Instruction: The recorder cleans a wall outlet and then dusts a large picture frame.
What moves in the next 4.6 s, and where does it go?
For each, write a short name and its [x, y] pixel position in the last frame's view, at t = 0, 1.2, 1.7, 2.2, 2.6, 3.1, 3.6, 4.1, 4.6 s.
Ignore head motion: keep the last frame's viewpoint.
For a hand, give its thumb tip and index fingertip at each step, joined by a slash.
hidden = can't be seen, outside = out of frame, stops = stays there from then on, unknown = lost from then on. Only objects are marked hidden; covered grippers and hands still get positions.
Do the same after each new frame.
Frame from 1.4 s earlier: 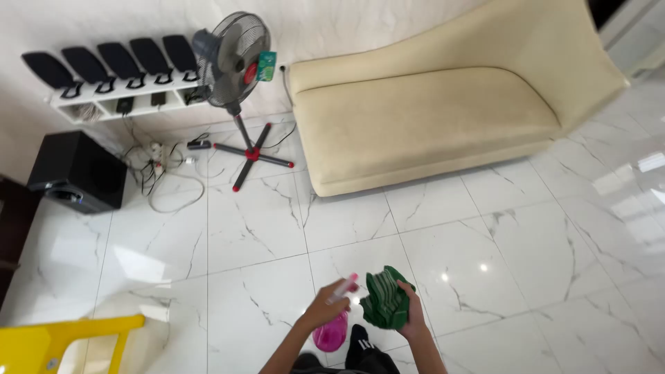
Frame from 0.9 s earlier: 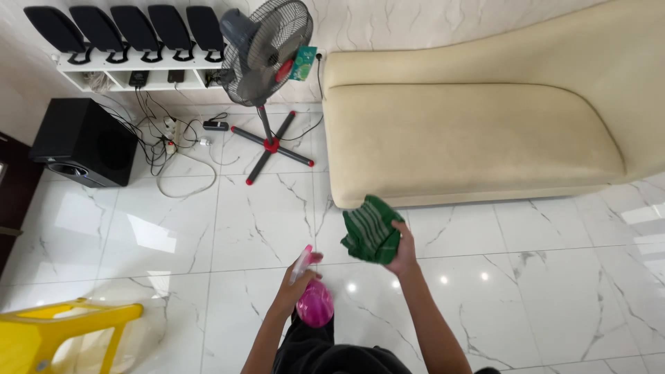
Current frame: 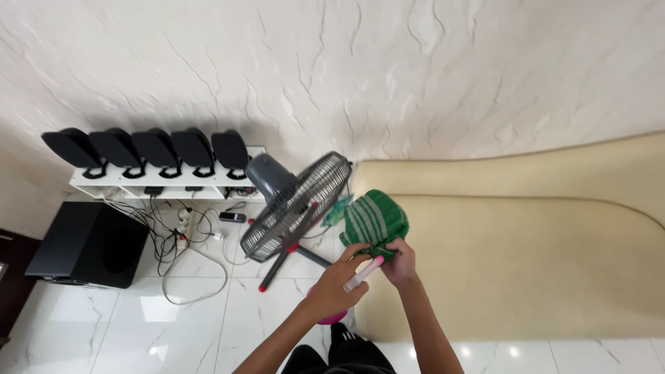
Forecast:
pink spray bottle: [338, 301] [318, 61] [335, 58] [354, 53] [349, 62] [328, 75] [178, 163] outside outside
green striped cloth: [374, 221] outside outside outside outside outside [296, 50] [51, 183] outside
left hand: [363, 286]/[371, 260] [321, 50]/[330, 29] [340, 55]/[347, 42] [363, 41]/[373, 32] [356, 57]/[365, 47] [336, 64]/[345, 54] [184, 138]/[193, 117] outside outside
right hand: [389, 246]/[380, 242] outside outside outside outside outside [300, 46]/[293, 26] [35, 177]/[34, 159] outside

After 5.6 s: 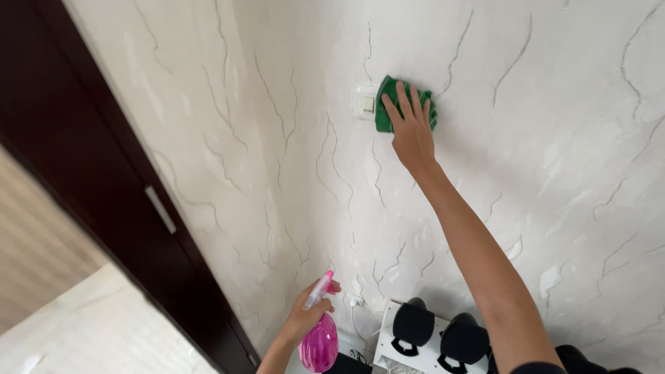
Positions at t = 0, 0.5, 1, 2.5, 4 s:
pink spray bottle: [319, 330] [280, 281] [286, 270] [280, 273] outside
green striped cloth: [405, 106] [373, 111] [365, 121] [380, 103] outside
left hand: [327, 303]/[338, 287] [291, 260]/[301, 249] [297, 252]/[309, 244] [289, 260]/[302, 255] outside
right hand: [408, 127]/[386, 99] [372, 123]/[355, 97] [358, 132]/[340, 112] [372, 117]/[359, 95] outside

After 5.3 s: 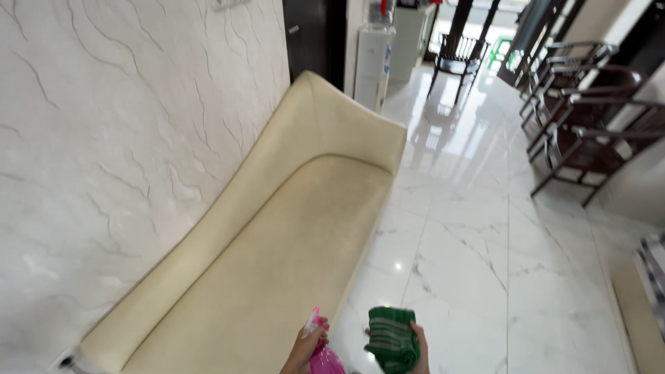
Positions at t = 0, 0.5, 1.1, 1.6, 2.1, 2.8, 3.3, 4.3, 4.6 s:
pink spray bottle: [321, 354] [374, 221] [301, 166] [229, 102] [206, 79] stops
green striped cloth: [393, 338] [345, 239] [314, 174] [286, 84] outside outside outside outside [205, 2]
left hand: [325, 328]/[327, 319] [378, 202]/[375, 199] [294, 152]/[283, 146] [227, 86]/[205, 72] [203, 65]/[176, 44] [201, 66]/[175, 46] [199, 68]/[174, 47] [202, 68]/[178, 46] [203, 68]/[179, 46]

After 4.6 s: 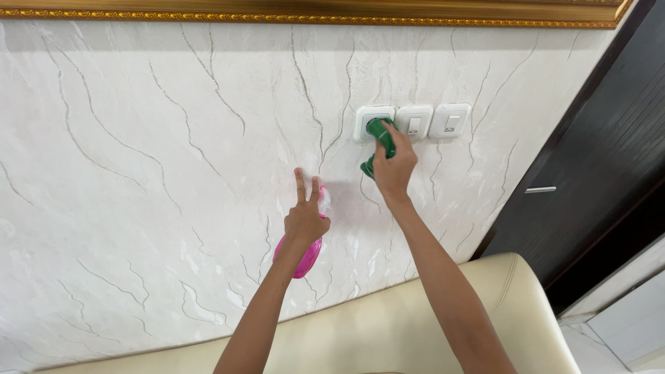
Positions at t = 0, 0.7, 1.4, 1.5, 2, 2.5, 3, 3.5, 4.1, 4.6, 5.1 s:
pink spray bottle: [304, 243] [304, 249] [303, 252] [303, 250] [299, 257] [304, 251] [322, 220] [313, 219] [298, 238] [298, 248] [300, 247]
green striped cloth: [379, 142] [377, 173] [380, 165] [370, 166] [357, 155] [369, 125] [373, 123] [422, 120] [407, 122] [437, 125] [443, 140]
right hand: [380, 141]/[381, 120] [379, 161]/[382, 148] [376, 175]/[377, 150] [369, 177]/[367, 152] [359, 171]/[349, 147] [376, 147]/[357, 129] [376, 149]/[361, 133] [417, 142]/[409, 121] [408, 143]/[398, 123] [432, 141]/[429, 121] [441, 157]/[428, 148]

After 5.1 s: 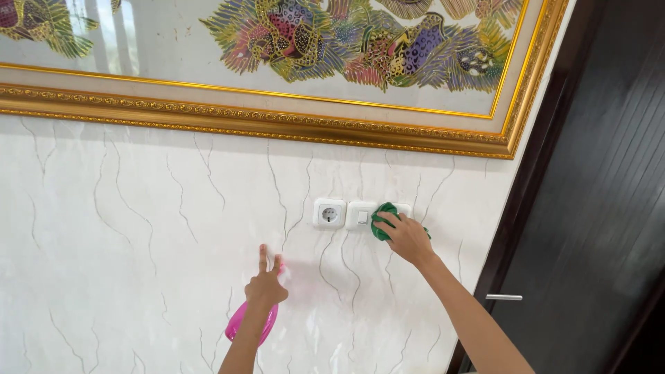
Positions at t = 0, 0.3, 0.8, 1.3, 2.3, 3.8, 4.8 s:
green striped cloth: [389, 222] [386, 215] [387, 218] [393, 205] [373, 223] [369, 250] [400, 241]
right hand: [388, 237]/[376, 227] [387, 232]/[373, 221] [386, 232]/[375, 223] [382, 221]/[381, 205] [363, 225]/[368, 209] [363, 254]/[363, 236] [392, 243]/[396, 227]

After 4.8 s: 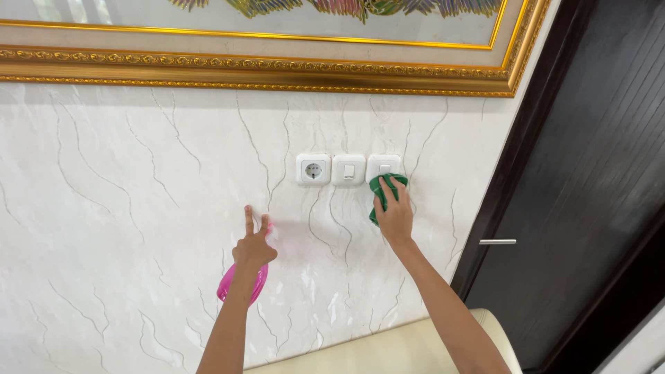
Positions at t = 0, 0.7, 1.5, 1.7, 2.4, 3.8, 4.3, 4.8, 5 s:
pink spray bottle: [247, 274] [332, 281] [315, 269] [315, 268] [313, 267] [322, 271] [325, 299] outside outside
green striped cloth: [386, 193] [373, 194] [397, 183] [399, 167] [374, 171] [402, 312] outside outside outside
left hand: [263, 255]/[264, 215] [348, 255]/[327, 216] [341, 250]/[325, 217] [341, 249]/[324, 217] [337, 246]/[325, 217] [351, 252]/[332, 223] [354, 287]/[348, 265] outside outside
right hand: [378, 196]/[381, 179] [365, 209]/[361, 190] [390, 190]/[389, 177] [391, 175]/[390, 161] [371, 183]/[362, 177] [395, 307]/[397, 296] unknown

